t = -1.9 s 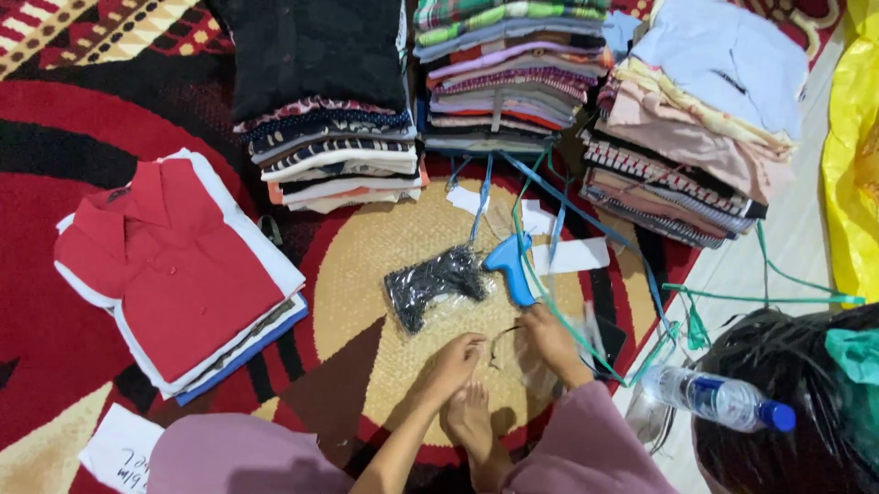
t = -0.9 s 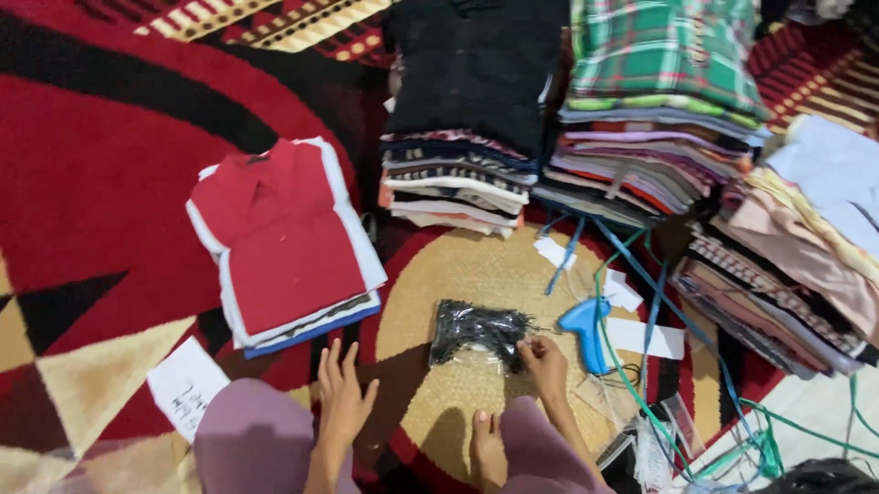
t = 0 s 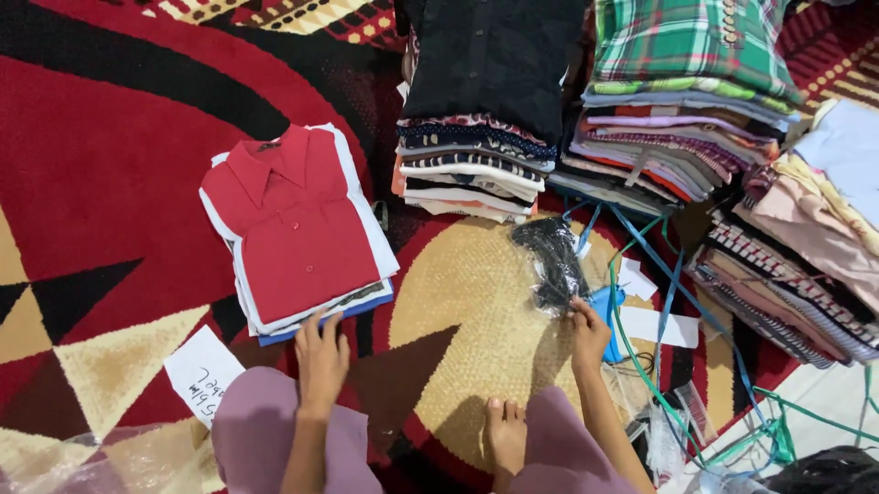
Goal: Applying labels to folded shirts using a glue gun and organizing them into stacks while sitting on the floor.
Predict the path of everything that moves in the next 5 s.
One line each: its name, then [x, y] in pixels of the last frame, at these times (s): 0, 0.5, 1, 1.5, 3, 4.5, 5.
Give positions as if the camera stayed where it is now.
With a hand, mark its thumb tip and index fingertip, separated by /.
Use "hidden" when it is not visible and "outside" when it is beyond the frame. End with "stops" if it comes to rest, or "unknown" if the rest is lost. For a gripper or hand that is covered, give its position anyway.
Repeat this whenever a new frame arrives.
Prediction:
red folded shirt: [291, 224] [291, 224] [291, 222] [288, 214] [438, 334] [454, 347] [454, 347]
clear bag of black tag strings: [552, 262] [557, 267] [556, 266] [558, 272] [574, 288] stops
left hand: [340, 337]/[340, 314] [317, 310]/[320, 284] [311, 309]/[327, 270] [301, 281]/[312, 263] [515, 402]/[528, 364] [496, 333]/[510, 337] [483, 338]/[495, 338]
right hand: [579, 313]/[570, 305] [576, 301]/[583, 295] [579, 311]/[582, 310] [586, 317]/[587, 313] [568, 397]/[557, 348] [526, 394]/[521, 400] [526, 404]/[522, 409]

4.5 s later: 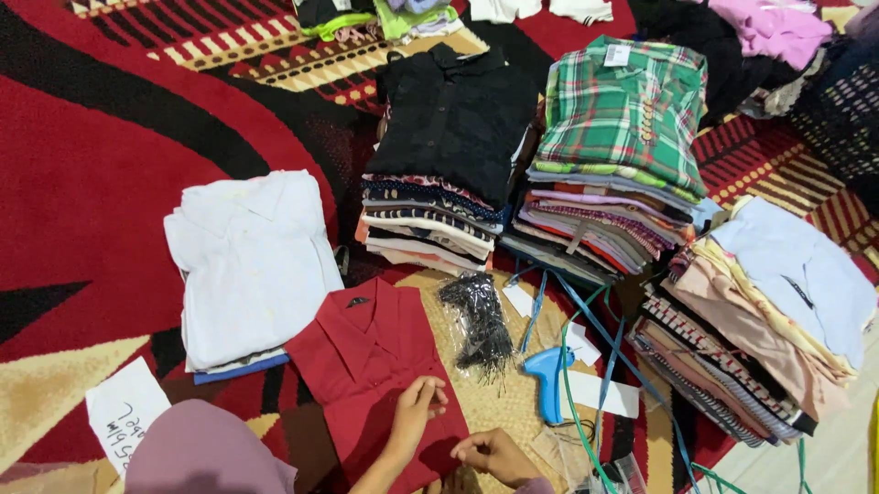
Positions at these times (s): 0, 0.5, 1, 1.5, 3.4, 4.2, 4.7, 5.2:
green plastic strap: [571, 405] [571, 405] [571, 405] [571, 405] [571, 405] [571, 405] [571, 405] [558, 377]
left hand: [432, 383]/[445, 387] [419, 387]/[431, 388] [418, 391]/[431, 390] [396, 383]/[410, 382] unknown
right hand: [457, 450]/[452, 457] [456, 461]/[452, 466] [460, 455]/[459, 464] [519, 409]/[517, 401] [734, 319]/[674, 297] [719, 211]/[723, 181] [566, 382]/[576, 364] [535, 373]/[557, 369]

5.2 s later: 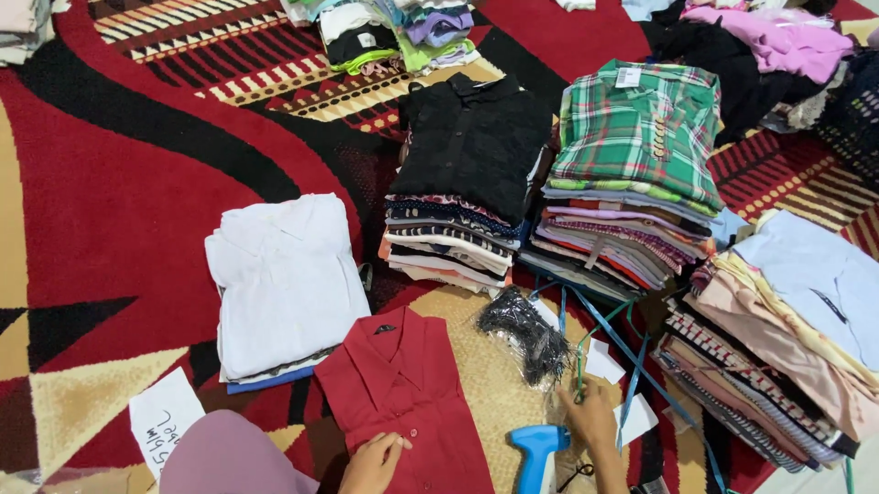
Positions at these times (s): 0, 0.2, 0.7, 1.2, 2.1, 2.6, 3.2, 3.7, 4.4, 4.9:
blue tagging gun: [537, 450] [537, 450] [537, 450] [537, 450] [542, 438] [559, 454] [506, 456] stops
white barcode tag: hidden hidden hidden hidden [604, 363] [604, 363] [604, 363] [599, 356] [548, 410] [473, 421]
green plastic strap: [578, 384] [573, 388] [591, 406] [579, 406] [614, 454] stops
left hand: [399, 437]/[411, 449] [413, 436]/[424, 450] [426, 438]/[437, 449] [440, 435]/[451, 439] [457, 412]/[473, 422] [432, 409]/[453, 403] [414, 414]/[429, 404] [418, 414]/[432, 420] [439, 403]/[459, 414] [458, 422]/[456, 422]
right hand: [557, 384]/[579, 382] [555, 391]/[569, 392] [584, 409]/[583, 410] [576, 420]/[577, 404] [528, 436]/[572, 429] [546, 471]/[602, 433] [577, 459]/[582, 442] [590, 363]/[600, 352] [565, 418]/[554, 399] [499, 409]/[494, 400]

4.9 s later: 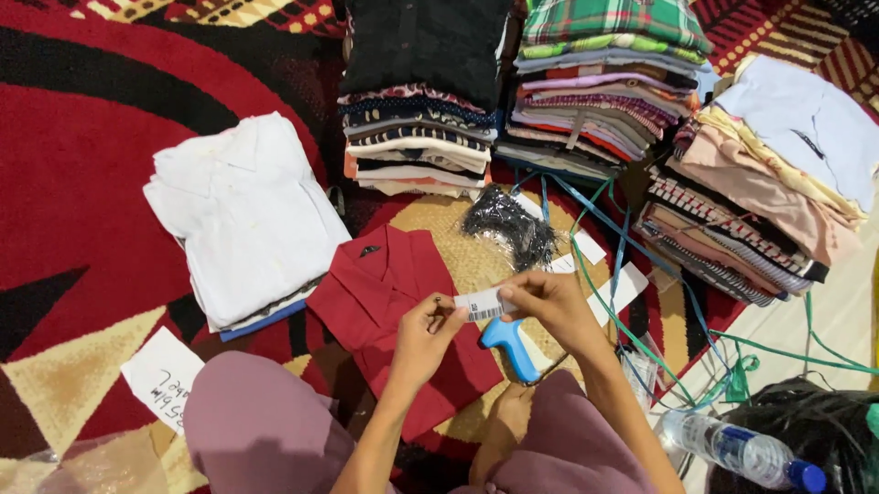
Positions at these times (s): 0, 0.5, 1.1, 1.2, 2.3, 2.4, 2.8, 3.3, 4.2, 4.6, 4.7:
blue tagging gun: [508, 344] [508, 344] [508, 344] [510, 336] [489, 322] [488, 324] [488, 326] [488, 329] [481, 331] [475, 332] [474, 332]
white barcode tag: [481, 305] [484, 314] [444, 310] [434, 304] [430, 286] [430, 288] [432, 289] [436, 297] [438, 302] [434, 312] [432, 313]
left hand: [464, 311]/[462, 312] [438, 317]/[453, 312] [446, 305]/[444, 304] [436, 300]/[434, 301] [430, 284]/[432, 278] [430, 284]/[432, 280] [434, 287]/[428, 275] [433, 287]/[431, 284] [436, 303]/[433, 293] [435, 308]/[434, 305] [431, 308]/[430, 305]
right hand: [503, 291]/[496, 284] [499, 278]/[498, 293] [507, 294]/[508, 301] [511, 341]/[528, 323] [470, 340]/[460, 334] [470, 342]/[459, 331] [468, 345]/[457, 328] [474, 351]/[465, 332] [461, 350]/[451, 340] [450, 354]/[447, 331] [447, 355]/[447, 327]

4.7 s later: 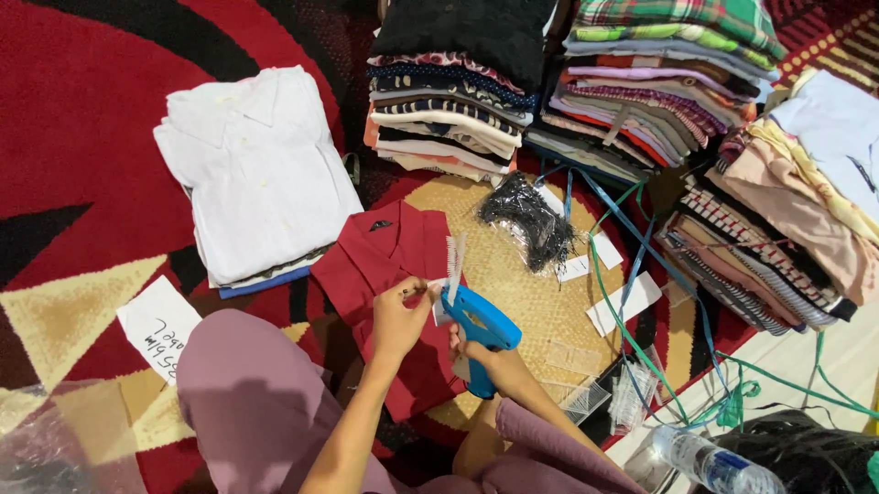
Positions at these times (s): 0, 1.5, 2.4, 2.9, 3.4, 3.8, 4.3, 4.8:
blue tagging gun: [479, 325] [545, 327] stops
white barcode tag: [438, 299] [419, 265] [463, 298] [467, 302] [464, 301] [469, 315] [467, 348] [443, 355]
left hand: [436, 293]/[436, 290] [397, 255]/[402, 254] [455, 295]/[454, 291] [457, 308]/[455, 300] [455, 310]/[454, 302] [444, 307]/[456, 302] [450, 335]/[460, 319] [418, 314]/[426, 314]
right hand: [447, 343]/[450, 313] [466, 356]/[467, 349] [466, 301]/[478, 306] [469, 310]/[478, 313] [462, 309]/[468, 315] [468, 312]/[476, 303] [454, 340]/[461, 330] [437, 345]/[442, 337]

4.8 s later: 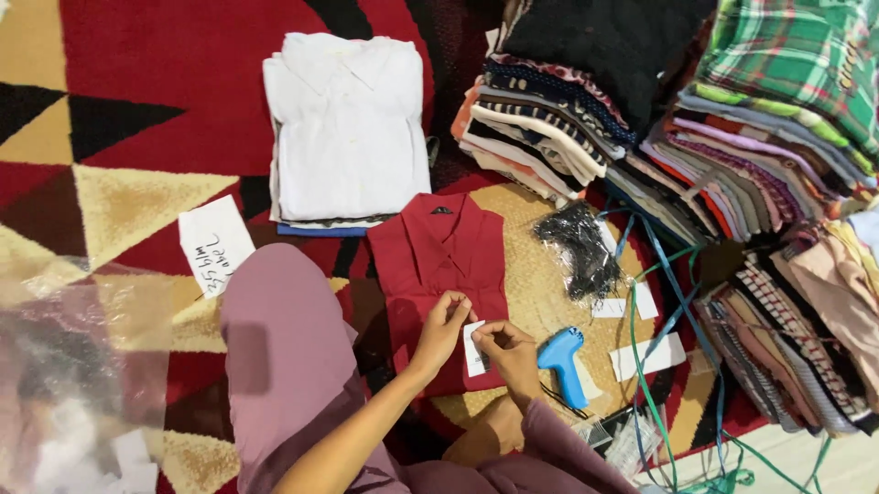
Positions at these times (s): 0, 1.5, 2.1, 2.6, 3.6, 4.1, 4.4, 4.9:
red folded shirt: [439, 291] [452, 288] [455, 287] [456, 284] [456, 287] [458, 292] [460, 292] [463, 286]
blue tagging gun: [563, 361] [563, 361] [563, 361] [563, 361] [563, 361] [568, 348] [579, 360] [454, 299]
white barcode tag: [475, 349] [441, 374] [438, 311] [438, 303] [431, 301] [444, 304] [444, 304] hidden
short black cord: [563, 403] [563, 403] [563, 403] [563, 403] [563, 403] [563, 403] [540, 354] [503, 332]
left hand: [465, 302]/[472, 305] [449, 280]/[445, 256] [447, 239]/[442, 242] [449, 258]/[444, 250] [440, 263]/[445, 250] [441, 259]/[445, 251] stops
right hand: [472, 337]/[478, 331] [435, 342]/[436, 336] [439, 283]/[437, 282] [438, 276]/[436, 274] [434, 274]/[435, 273] [551, 378]/[591, 347] [551, 370]/[572, 363] [433, 292]/[433, 289]

